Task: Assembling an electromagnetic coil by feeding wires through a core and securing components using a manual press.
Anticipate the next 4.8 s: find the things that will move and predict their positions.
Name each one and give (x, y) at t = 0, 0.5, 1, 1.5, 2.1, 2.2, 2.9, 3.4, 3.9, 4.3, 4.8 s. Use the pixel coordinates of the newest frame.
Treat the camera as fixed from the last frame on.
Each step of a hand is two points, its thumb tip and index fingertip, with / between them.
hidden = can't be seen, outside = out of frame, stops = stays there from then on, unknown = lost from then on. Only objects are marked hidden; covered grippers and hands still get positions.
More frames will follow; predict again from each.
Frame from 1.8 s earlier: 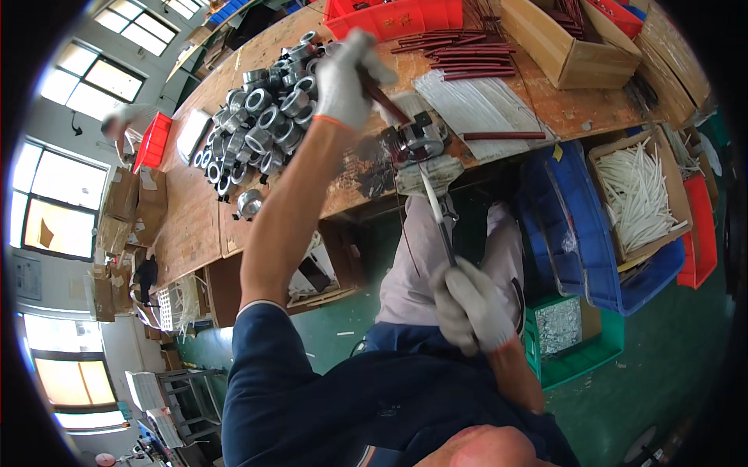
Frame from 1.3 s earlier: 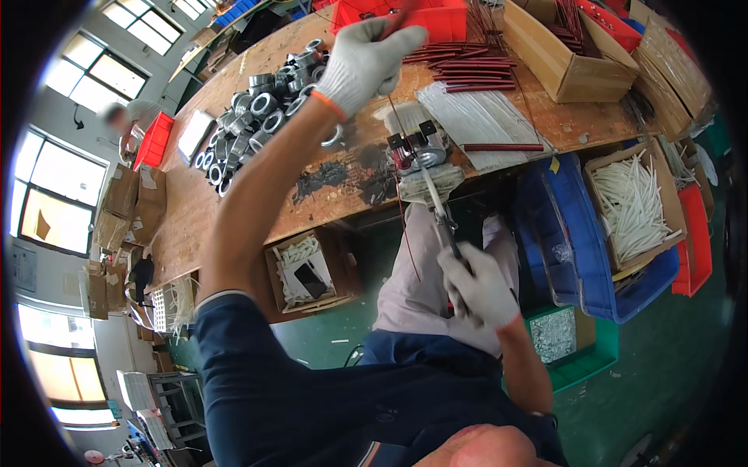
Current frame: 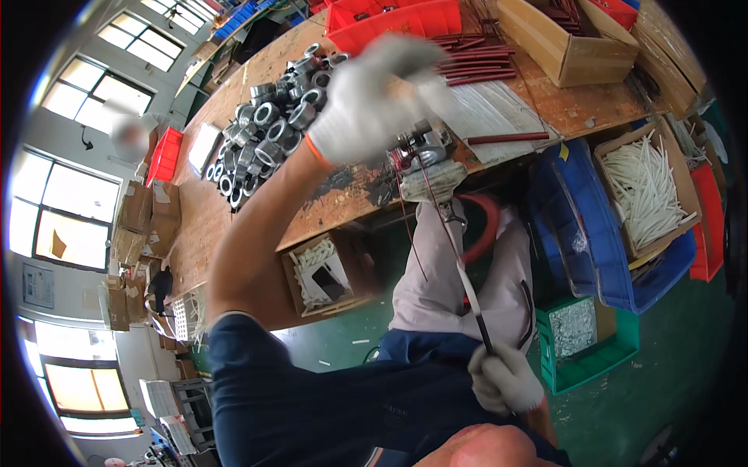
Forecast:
hook tool with white-sleeved tip: (482, 325) (435, 195) (485, 319) (439, 206) (439, 218) (428, 185) (448, 243) (479, 305) (436, 219) (456, 245) (473, 323)
dark red wire bundle: (486, 228) (375, 65) (511, 285) (403, 69) (399, 21) (394, 76) (485, 62) (381, 30) (379, 70) (512, 115) (495, 164)
left hand: (455, 96)/(435, 73) (410, 63)/(404, 84) (457, 280)/(446, 240) (417, 78)/(414, 92) (429, 34)/(421, 48) (408, 70)/(407, 85) (491, 93)/(472, 89) (394, 39)/(397, 55) (387, 63)/(395, 74) (513, 91)/(482, 84) (487, 194)/(489, 140)
right hand: (480, 361)/(477, 368) (432, 209)/(433, 226) (481, 336)/(481, 338) (438, 232)/(436, 251) (438, 238)/(440, 244) (429, 206)/(426, 220) (449, 264)/(451, 272) (472, 330)/(470, 342) (440, 250)/(431, 274) (456, 280)/(464, 275) (475, 354)/(471, 368)

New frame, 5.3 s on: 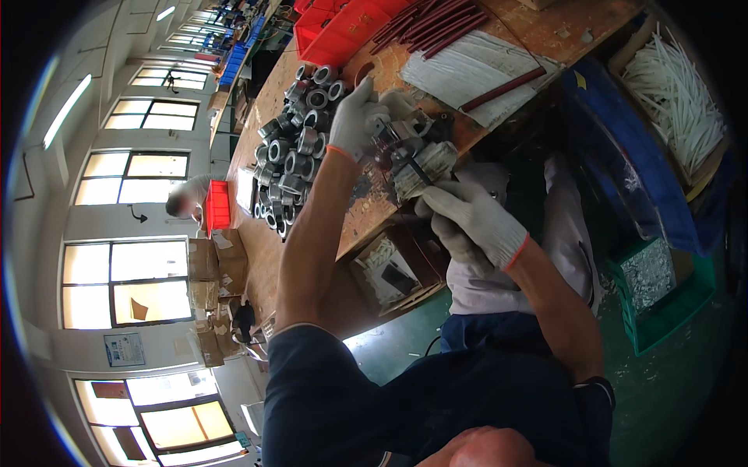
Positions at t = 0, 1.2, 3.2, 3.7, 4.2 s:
hook tool with white-sleeved tip: (423, 177) (515, 260) (445, 208) (462, 215) (532, 280)
dark red wire bundle: (365, 72) (543, 159) hidden hidden (531, 235)
left hand: (369, 73)/(372, 92) (524, 197)/(496, 148) (342, 98)/(340, 104) (422, 73)/(408, 78) (518, 230)/(495, 183)
right hand: (435, 193)/(433, 214) (517, 296)/(517, 295) (465, 240)/(462, 268) (462, 235)/(466, 235) (524, 306)/(529, 307)

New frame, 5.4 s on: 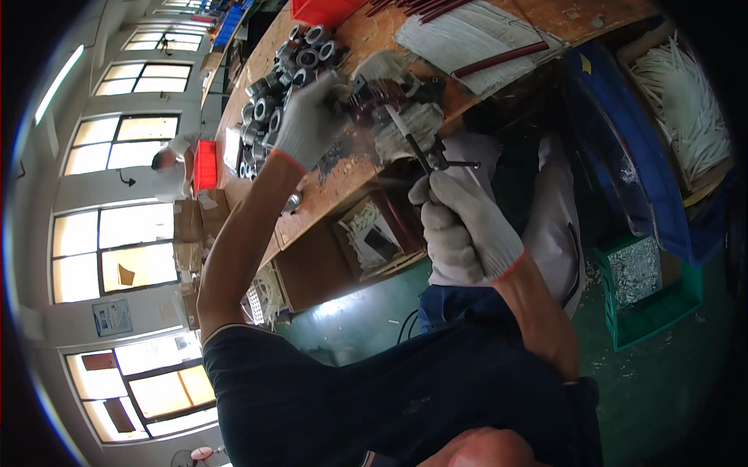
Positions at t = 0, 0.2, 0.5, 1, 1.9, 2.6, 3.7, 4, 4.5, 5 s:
hook tool with white-sleeved tip: (417, 154) (498, 281) (525, 215) (497, 137) (485, 185) (455, 193) (449, 141) (440, 151) (504, 214) (483, 230)
dark red wire bundle: hidden hidden hidden hidden (255, 148) (316, 229) (353, 23) (344, 23) (278, 171) (427, 123)
metal ring core with red winding: (376, 98) hidden hidden hidden (372, 82) (384, 99) (377, 106) stops
left hand: (337, 74)/(342, 83) (411, 115)/(377, 55) (483, 111)/(481, 71) (528, 63)/(533, 54) (370, 68)/(363, 54) (401, 103)/(374, 72) (363, 19)/(364, 27) (368, 23)/(370, 18) (290, 176)/(294, 158) (350, 45)/(344, 21)
right hand: (432, 188)/(427, 210) (496, 306)/(488, 313) (509, 228)/(517, 221) (490, 148)/(501, 142) (446, 186)/(437, 189) (432, 193)/(430, 177) (446, 175)/(450, 166) (438, 188)/(444, 190) (499, 252)/(506, 251) (480, 277)/(473, 275)

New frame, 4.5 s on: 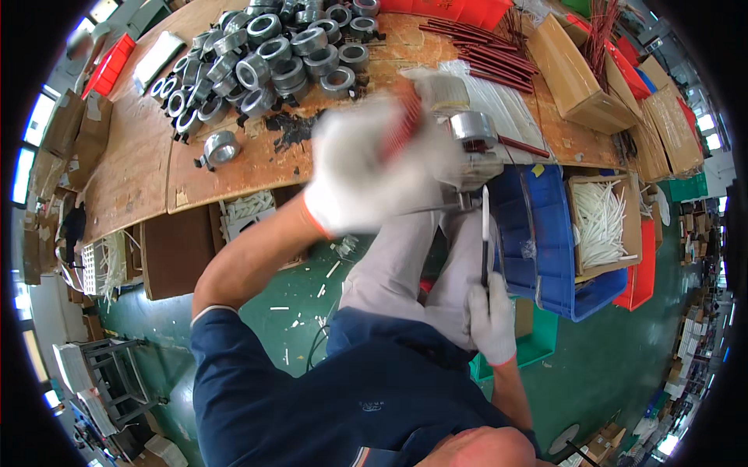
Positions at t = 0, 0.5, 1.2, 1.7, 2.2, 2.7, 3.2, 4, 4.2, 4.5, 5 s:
hook tool with white-sleeved tip: (485, 259) (484, 269) (471, 210) (465, 200) (475, 319) (467, 201) (459, 208) (462, 190) (467, 199) (465, 313) (452, 224)
dark red wire bundle: (403, 120) (491, 170) (477, 91) (447, 3) (513, 249) (455, 91) (486, 2) (474, 22) (498, 107) (508, 255) hidden
left hand: (459, 150)/(443, 127) (487, 68)/(499, 51) (486, 68)/(490, 65) (466, 15)/(466, 27) (465, 242)/(513, 226) (477, 71)/(474, 69) (504, 18)/(490, 24) (489, 39)/(478, 42) (475, 58)/(466, 59) (477, 287)/(492, 233) (466, 53)/(458, 51)
right hand: (475, 288)/(474, 288) (473, 306)/(468, 304) (463, 253)/(453, 255) (463, 232)/(457, 233) (461, 346)/(460, 338) (456, 243)/(449, 243) (450, 239)/(448, 240) (456, 214)/(452, 222) (457, 234)/(449, 244) (458, 333)/(455, 333) (442, 261)/(433, 262)

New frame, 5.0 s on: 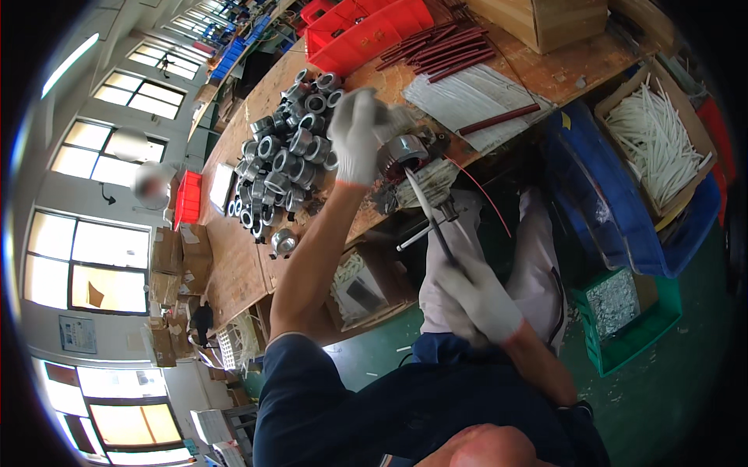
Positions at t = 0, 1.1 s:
hook tool with white-sleeved tip: (442, 241) (486, 270)
left hand: (369, 97)/(372, 95) (386, 116)/(366, 110)
right hand: (440, 277)/(436, 280) (485, 295)/(484, 301)

